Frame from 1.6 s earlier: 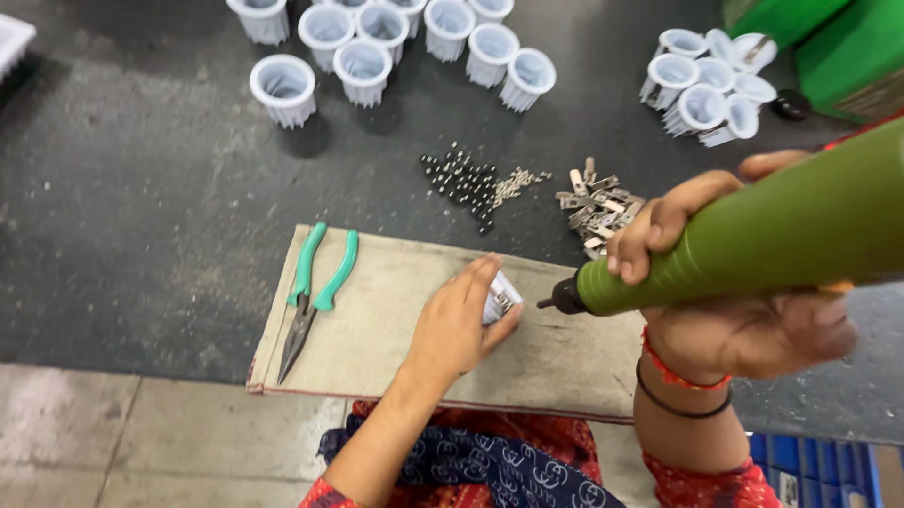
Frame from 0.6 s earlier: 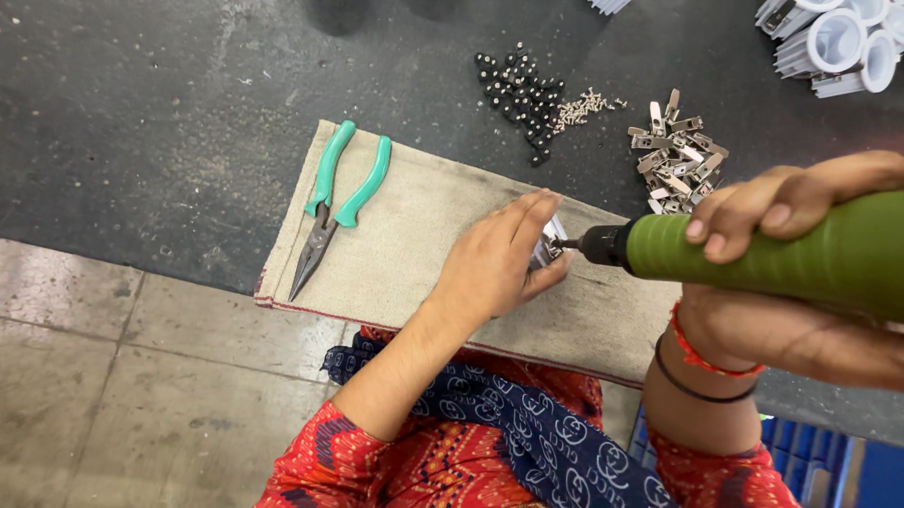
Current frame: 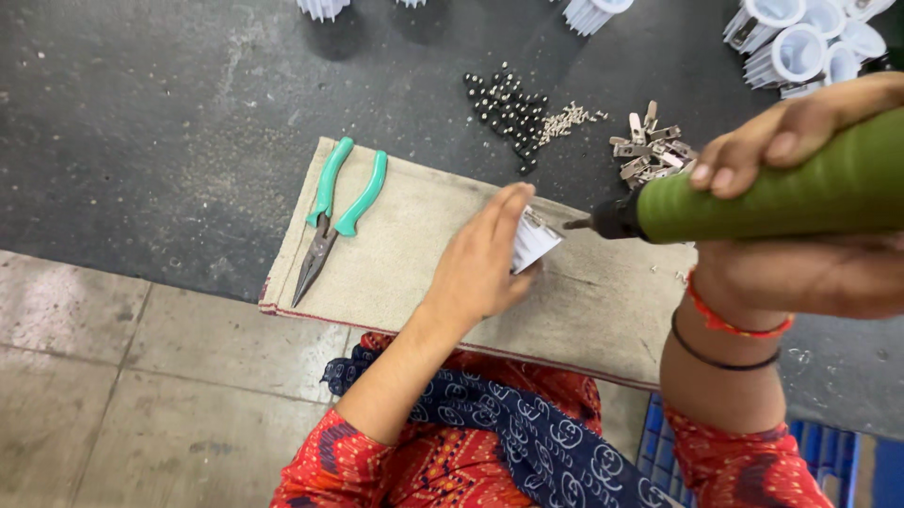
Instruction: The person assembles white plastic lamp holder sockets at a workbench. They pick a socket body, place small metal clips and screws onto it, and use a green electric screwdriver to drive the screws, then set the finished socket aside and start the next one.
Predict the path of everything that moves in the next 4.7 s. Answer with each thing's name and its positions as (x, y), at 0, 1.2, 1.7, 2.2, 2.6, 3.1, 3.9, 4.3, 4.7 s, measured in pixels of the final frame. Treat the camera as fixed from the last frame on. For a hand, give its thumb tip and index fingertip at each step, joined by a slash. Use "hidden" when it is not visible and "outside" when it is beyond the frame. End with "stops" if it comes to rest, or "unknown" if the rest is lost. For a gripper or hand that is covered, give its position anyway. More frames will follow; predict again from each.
green electric screwdriver: (770, 190) outside outside (895, 200) (846, 210) (853, 149) outside stops
white plastic socket: (531, 241) (544, 218) (510, 248) (520, 254) (532, 254) (537, 252) (512, 249) (471, 241) (444, 229)
small metal clip: (538, 222) hidden (548, 244) (535, 249) (547, 248) (549, 249) (529, 243) (530, 246) (556, 252)
left hand: (529, 267)/(527, 190) (597, 256)/(600, 198) (554, 275)/(548, 231) (591, 274)/(577, 206) (590, 270)/(579, 202) (587, 274)/(573, 194) (565, 287)/(563, 209) (562, 291)/(549, 209) (471, 323)/(456, 261)
right hand: outside/(838, 128) (790, 207)/(835, 170) (782, 211)/(823, 182) (696, 220)/(710, 202) (705, 221)/(714, 199) (680, 243)/(677, 203) (565, 263)/(580, 232) (583, 276)/(602, 255) (734, 411)/(757, 413)

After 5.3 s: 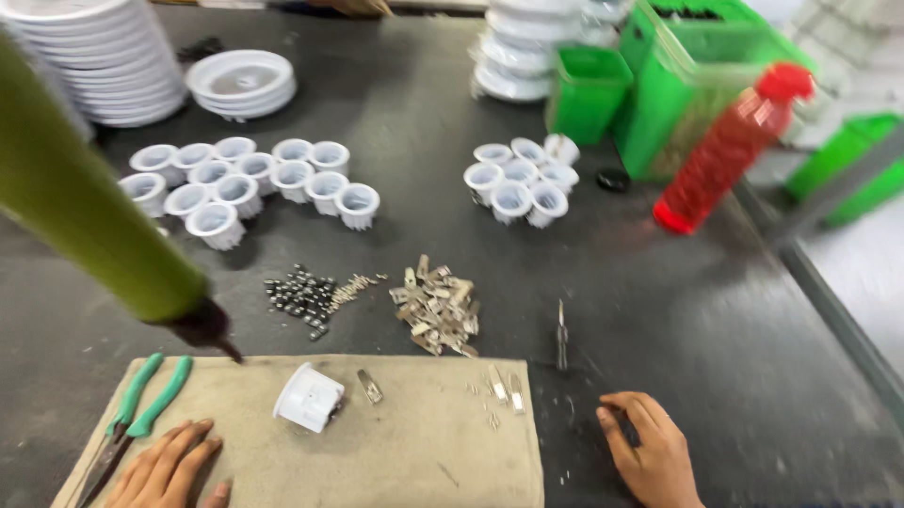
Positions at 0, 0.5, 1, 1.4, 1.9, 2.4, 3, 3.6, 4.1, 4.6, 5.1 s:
white plastic socket: (309, 398) (309, 398) (309, 398) (340, 415) (271, 496) (284, 504) (314, 506) outside (293, 506) (265, 489) outside
black T-handle tap wrench: (561, 339) (561, 339) (517, 380) (359, 459) outside outside outside outside outside outside outside
left hand: (236, 468)/(220, 421) (201, 429)/(181, 406) (66, 432)/(60, 372) (112, 470)/(95, 359) outside/(70, 455) outside/(64, 474) outside outside outside outside outside
right hand: (604, 416)/(608, 401) (540, 338)/(551, 326) (418, 409)/(446, 381) (243, 483)/(268, 441) outside outside outside outside outside outside outside

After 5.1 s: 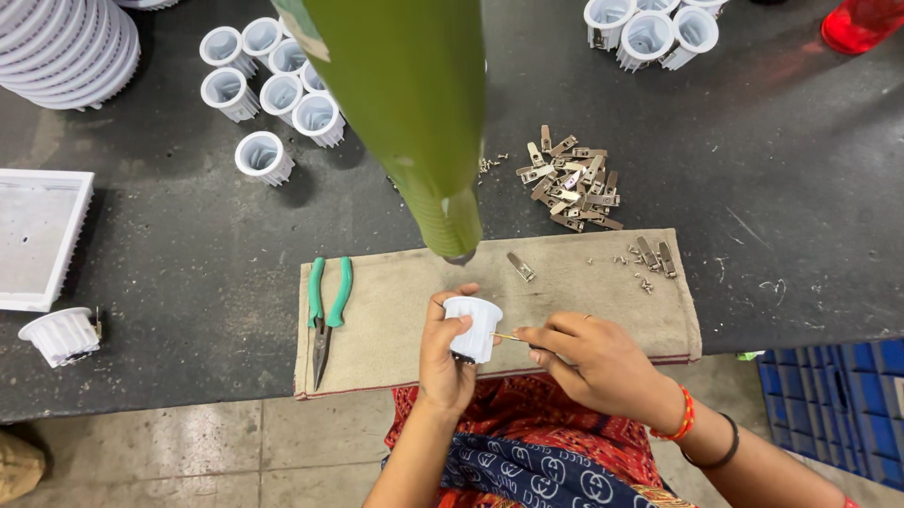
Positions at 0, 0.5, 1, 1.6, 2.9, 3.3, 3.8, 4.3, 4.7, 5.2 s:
white plastic socket: (472, 329) (487, 344) (487, 366) (508, 387) (497, 367) (507, 366) (513, 388) (433, 308) (478, 313) (511, 294)
small metal clip: (521, 267) (521, 267) (521, 267) (521, 267) (521, 267) (521, 267) (521, 267) (521, 267) (535, 259) (556, 263)
black T-handle tap wrench: (534, 343) (552, 345) (549, 357) (555, 372) (547, 362) (567, 362) (648, 275) (712, 205) (738, 196) (738, 196)
left hand: (463, 318)/(461, 297) (489, 350)/(488, 314) (477, 351)/(495, 323) (514, 376)/(518, 349) (474, 309)/(502, 325) (510, 370)/(518, 341) (517, 401)/(528, 374) (410, 302)/(411, 282) (462, 321)/(465, 284) (533, 313)/(496, 282)
right hand: (535, 357)/(515, 336) (545, 357)/(523, 353) (539, 367)/(518, 362) (551, 378)/(538, 379) (552, 369)/(542, 357) (542, 375)/(538, 378) (539, 388)/(543, 412) (688, 212)/(689, 201) (549, 278)/(556, 258) (560, 283)/(556, 258)

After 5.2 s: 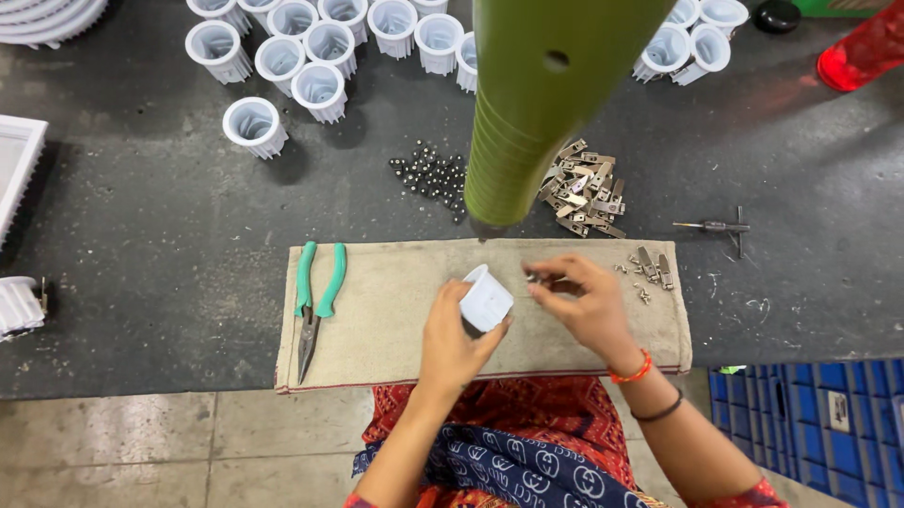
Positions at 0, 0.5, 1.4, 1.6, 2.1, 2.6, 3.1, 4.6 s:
green electric screwdriver: (544, 92) (544, 92) (544, 92) (544, 92) (610, 16) (779, 33) (728, 202) (728, 259)
white plastic socket: (483, 299) (486, 308) (491, 304) (492, 301) (500, 290) (504, 284) (518, 288) (530, 284)
small metal clip: (535, 277) (496, 306) (492, 297) (492, 297) (496, 293) (502, 289) (509, 291) (512, 287)
left hand: (504, 321)/(470, 286) (507, 329)/(472, 281) (505, 321)/(487, 269) (509, 311)/(489, 270) (514, 297)/(489, 259) (520, 290)/(496, 252) (534, 295)/(508, 254) (549, 292)/(522, 249)
right hand: (533, 292)/(531, 267) (503, 324)/(505, 298) (501, 314)/(507, 299) (513, 303)/(513, 291) (572, 97)/outside (859, 98)/(703, 52) (840, 245)/(691, 187) (874, 342)/(713, 228)

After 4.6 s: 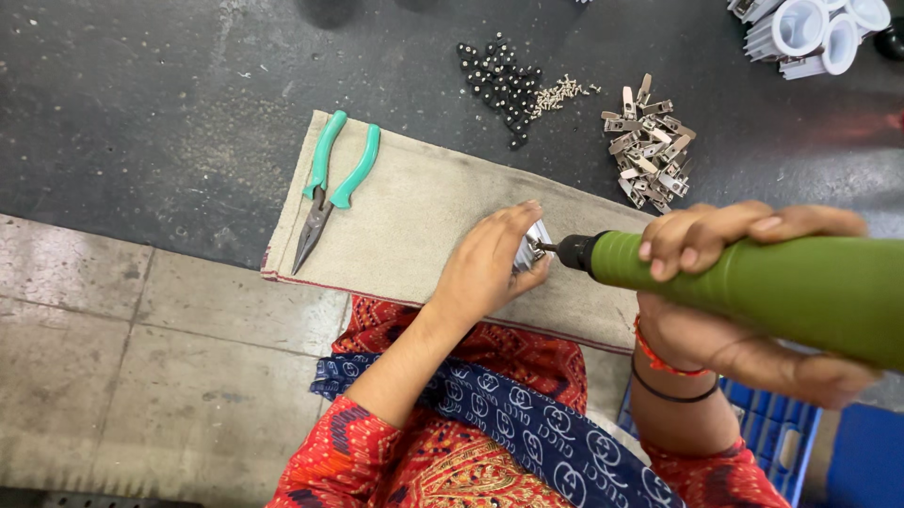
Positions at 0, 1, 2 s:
green electric screwdriver: (749, 282) (781, 215) (584, 81)
white plastic socket: (530, 246) (535, 245) (501, 247)
small metal clip: (534, 247) (542, 242) (503, 244)
left hand: (545, 259)/(536, 208) (548, 261)/(543, 200) (505, 261)/(495, 200)
right hand: (871, 402)/(755, 249) (809, 273)/(753, 173) (508, 250)/(523, 225)

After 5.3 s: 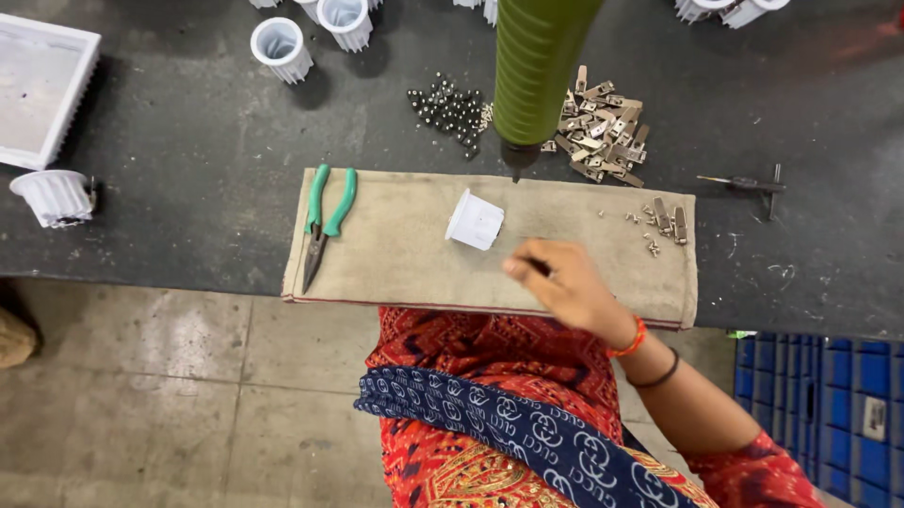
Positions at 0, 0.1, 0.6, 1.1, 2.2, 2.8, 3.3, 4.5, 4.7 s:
small metal clip: hidden hidden (542, 148) (542, 148) hidden (545, 178) (478, 198) stops
right hand: (509, 266)/(516, 270) (536, 251)/(543, 259) (533, 257)/(540, 261) (562, 157)/(564, 137) (545, 181)/(554, 156) (537, 198)/(543, 182) (501, 236)/(500, 213) (536, 84)/(539, 81) (538, 101)/(547, 96)

